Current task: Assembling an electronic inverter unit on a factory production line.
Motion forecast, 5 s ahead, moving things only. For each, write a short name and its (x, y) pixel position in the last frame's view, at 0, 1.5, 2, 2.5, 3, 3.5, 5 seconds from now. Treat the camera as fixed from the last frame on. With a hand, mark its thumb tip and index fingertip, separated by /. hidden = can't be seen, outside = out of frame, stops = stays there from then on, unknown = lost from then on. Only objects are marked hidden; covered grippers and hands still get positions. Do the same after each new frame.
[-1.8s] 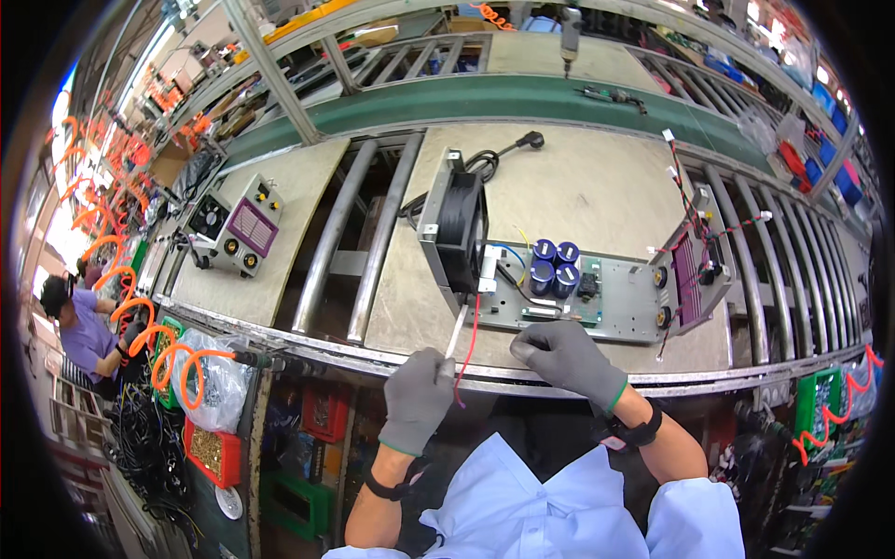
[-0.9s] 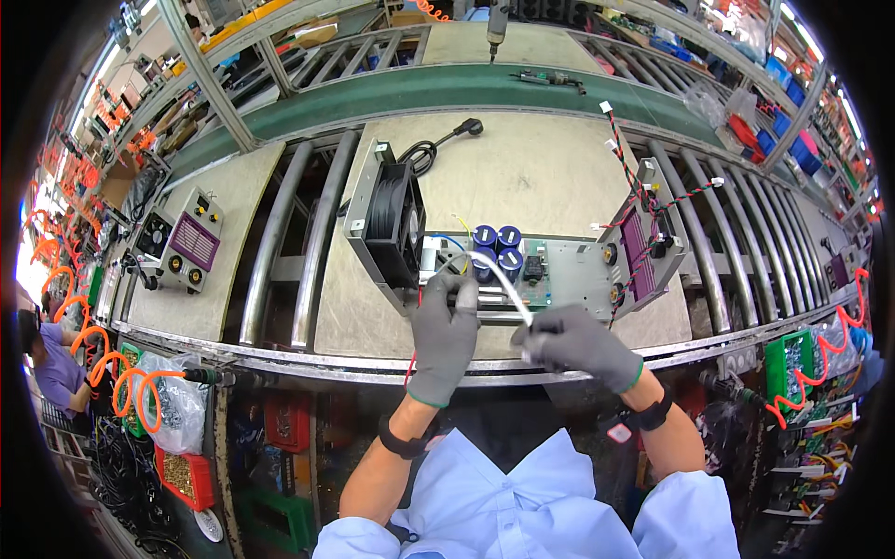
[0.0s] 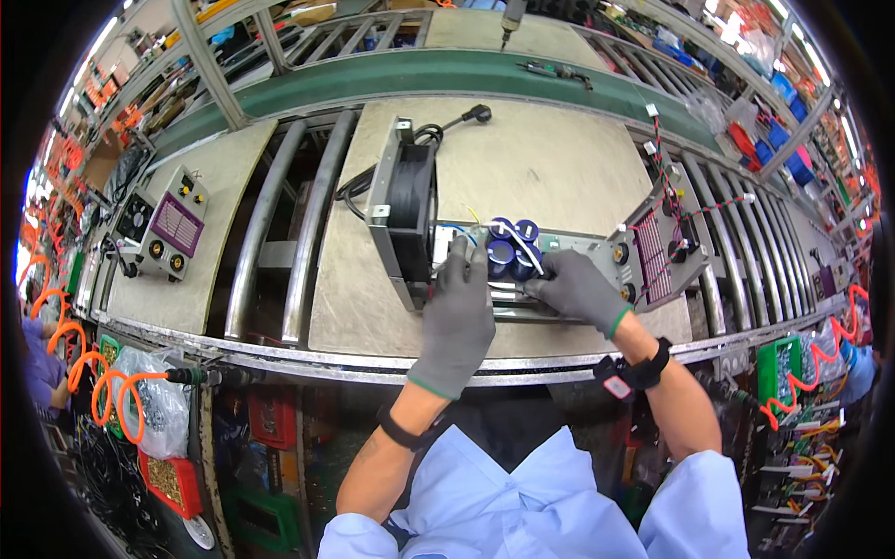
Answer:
black sleeved cable with white connectors: hidden hidden hidden hidden hidden (687, 452) (734, 146)
left hand: (478, 285)/(479, 251) (500, 316)/(502, 302) (503, 319)/(505, 305) (468, 318)/(456, 303) (451, 316)/(431, 308) (456, 317)/(437, 309) (473, 333)/(468, 326)
right hand: (529, 287)/(541, 281) (556, 270)/(555, 263) (557, 275)/(559, 272) (573, 410)/(575, 399) (678, 449)/(676, 452) (685, 448)/(680, 449) (757, 162)/(746, 152)

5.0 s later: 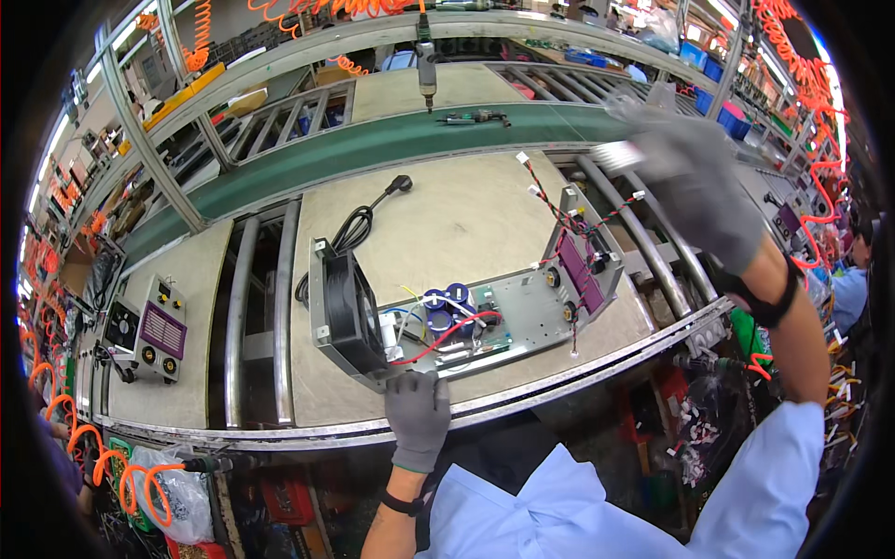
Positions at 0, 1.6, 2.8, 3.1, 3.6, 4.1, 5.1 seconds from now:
black sleeved cable with white connectors: (618, 154) (550, 229) (551, 236) (511, 269) (523, 277) stops
left hand: (441, 384)/(435, 378) (435, 388)/(431, 380) (437, 387)/(434, 381) (439, 381)/(434, 376) (424, 383)/(421, 366) (422, 384)/(413, 369) (656, 461)/(654, 411)
right hand: (635, 165)/(627, 157) (478, 302)/(481, 299) (473, 298)/(486, 299) (480, 300)/(492, 293) (570, 464)/(571, 447) (812, 431)/(816, 444) unknown

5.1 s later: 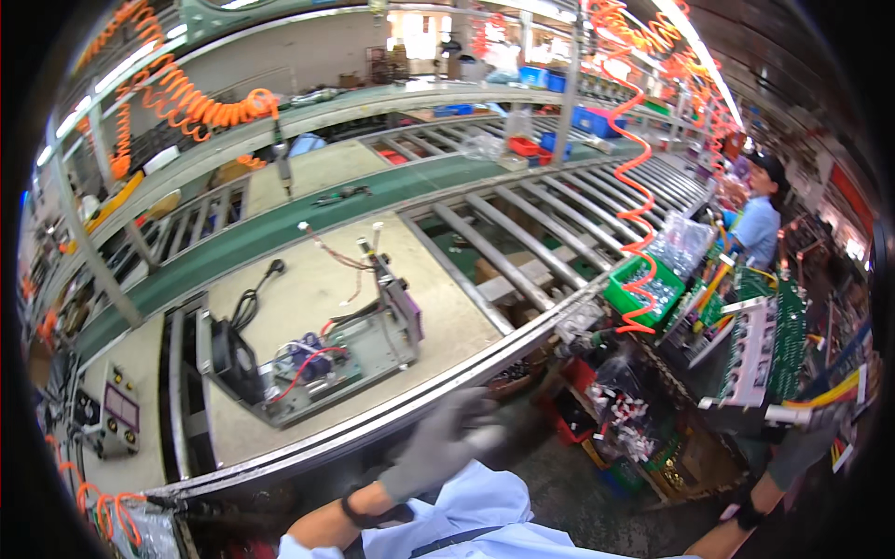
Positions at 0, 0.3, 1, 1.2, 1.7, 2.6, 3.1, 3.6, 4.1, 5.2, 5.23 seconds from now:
green circuit board assembly with heatsink: (762, 349) (505, 423) (232, 344) (247, 372) (265, 339) (260, 367) (238, 382) (221, 293) (239, 282) (308, 287) (312, 286)
left hand: (495, 436)/(485, 393) (500, 424)/(490, 400) (322, 403)/(251, 358) (314, 389)/(304, 359) (239, 460)/(268, 394) (246, 423)/(268, 386) (176, 433)/(153, 410) (195, 401)/(198, 375) (238, 372)/(219, 362) (323, 339)/(283, 328) (329, 345)/(284, 329)
right hand: (822, 399)/(820, 390) (685, 374)/(668, 398) (461, 405)/(430, 350) (419, 390)/(400, 376) (428, 343)/(397, 345) (386, 417)/(375, 393) (400, 433)/(378, 399) (373, 285)/(357, 257) (388, 223)/(382, 248) (425, 213)/(410, 216) (425, 213)/(410, 216)

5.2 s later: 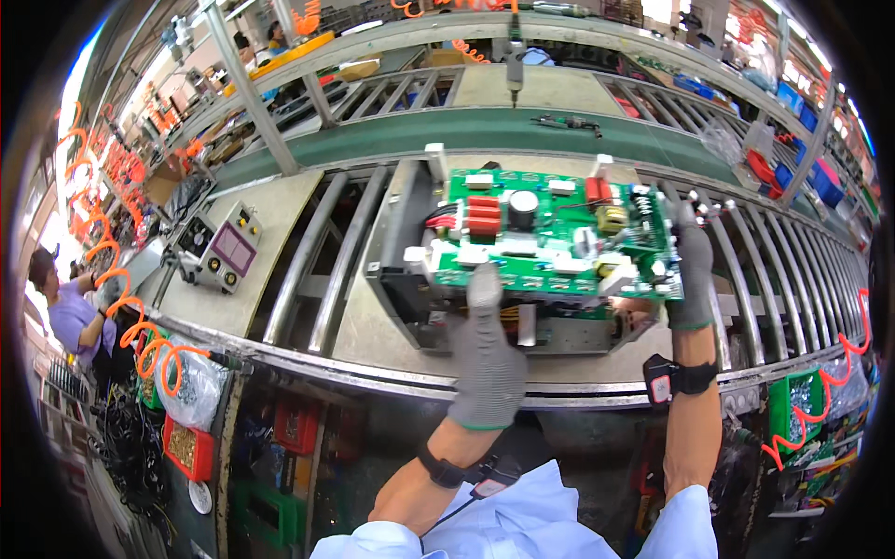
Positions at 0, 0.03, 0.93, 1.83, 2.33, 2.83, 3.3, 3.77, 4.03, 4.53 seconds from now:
green circuit board assembly with heatsink: (538, 240) (544, 239) (544, 258) (482, 261) (472, 255) (471, 270) stops
left hand: (517, 302)/(469, 260) (519, 309)/(469, 260) (495, 272)/(490, 273) (439, 280)/(447, 290) (414, 326)/(406, 327) (414, 350)/(401, 344) (392, 325)/(368, 299) (400, 359)/(395, 349) (393, 351)/(386, 342) (386, 353)/(377, 346)
right hand: (683, 201)/(661, 193) (684, 202)/(661, 193) (689, 203)/(666, 207) (625, 196)/(599, 196) (620, 200)/(597, 195) (621, 203)/(600, 200) (610, 227)/(600, 213) (602, 334)/(620, 311) (694, 449)/(693, 444) (798, 425)/(805, 417)

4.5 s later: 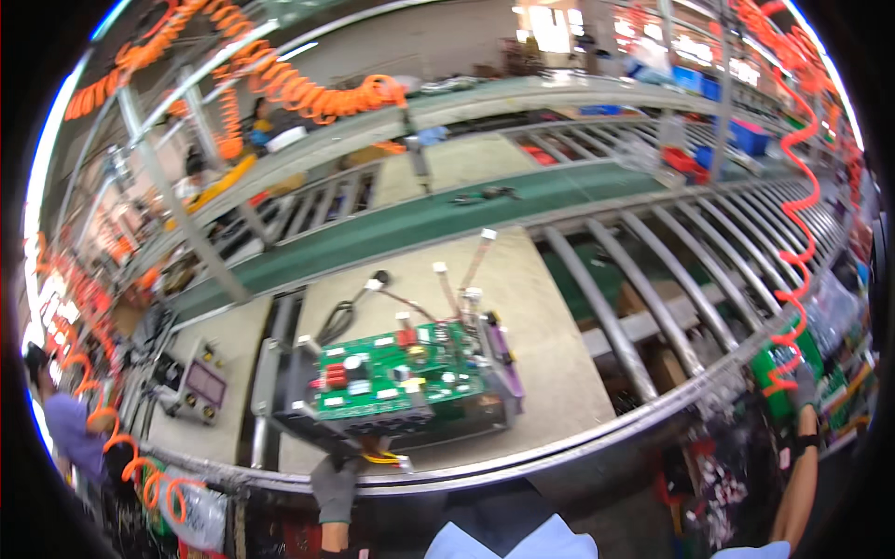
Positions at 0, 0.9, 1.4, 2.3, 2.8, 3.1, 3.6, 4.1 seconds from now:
pneumatic ratchet wrench with orange hose: (235, 495) (235, 495) (243, 494) (310, 549) (383, 527) (404, 511) (415, 500) (411, 502)
left hand: (353, 461)/(345, 456) (313, 478)/(317, 485) (253, 493)/(260, 495) (283, 544)/(283, 534) (386, 555)/(393, 501) (420, 528)/(417, 489) (450, 530)/(427, 505) (449, 529)/(434, 508)
right hand: (798, 379)/(803, 368) (784, 348)/(783, 344) (766, 325)/(764, 322) (804, 361)/(797, 364) (807, 366)/(801, 369) (804, 366)/(800, 369) (802, 363)/(798, 366) (799, 357)/(794, 360)

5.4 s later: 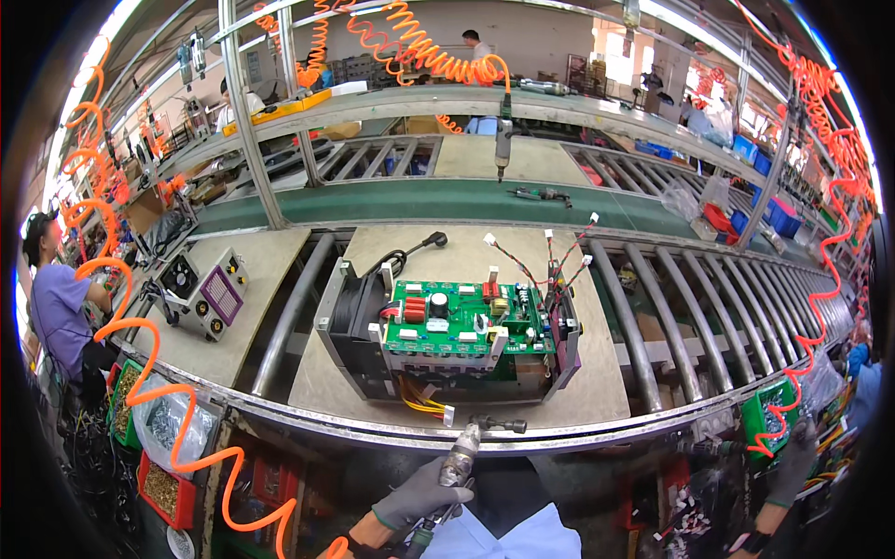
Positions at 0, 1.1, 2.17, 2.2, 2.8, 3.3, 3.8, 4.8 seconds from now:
pneumatic ratchet wrench with orange hose: (456, 465) (482, 456) (496, 422) (497, 421) (507, 419) (510, 424) (505, 419) (479, 445)
left hand: (473, 495)/(468, 478) (502, 482)/(490, 469) (516, 449)/(490, 433) (518, 447)/(491, 432) (523, 447)/(493, 428) (528, 448)/(499, 433) (526, 447)/(495, 431) (495, 479)/(483, 457)
right hand: (800, 426)/(798, 425) (545, 410)/(539, 420) (559, 368)/(575, 356) (562, 367)/(575, 356) (556, 364)/(575, 352) (556, 366)/(572, 359) (558, 377)/(568, 366) (549, 403)/(541, 408)

